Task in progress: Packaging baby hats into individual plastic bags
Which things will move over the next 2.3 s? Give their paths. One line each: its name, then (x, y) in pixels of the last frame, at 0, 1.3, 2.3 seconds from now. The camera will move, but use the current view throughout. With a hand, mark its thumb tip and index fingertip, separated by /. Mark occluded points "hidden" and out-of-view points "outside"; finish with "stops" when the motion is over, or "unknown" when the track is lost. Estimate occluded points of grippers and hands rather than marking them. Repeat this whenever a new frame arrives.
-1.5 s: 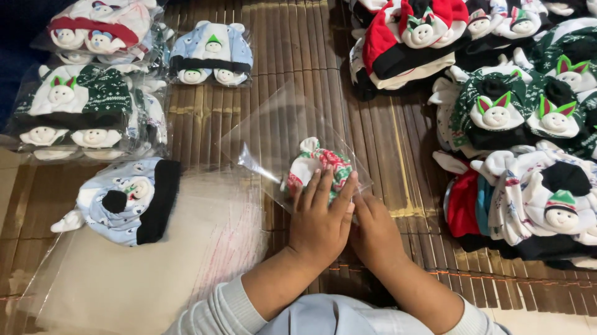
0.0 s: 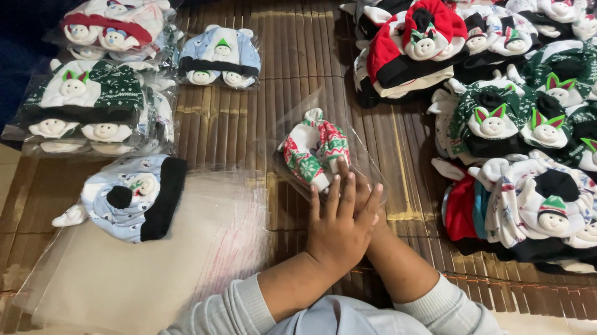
red, green and white patterned baby hat: (316, 154) (321, 143) (317, 139)
right hand: (338, 192)/(345, 172) (336, 199)/(332, 171) (306, 191)/(300, 166)

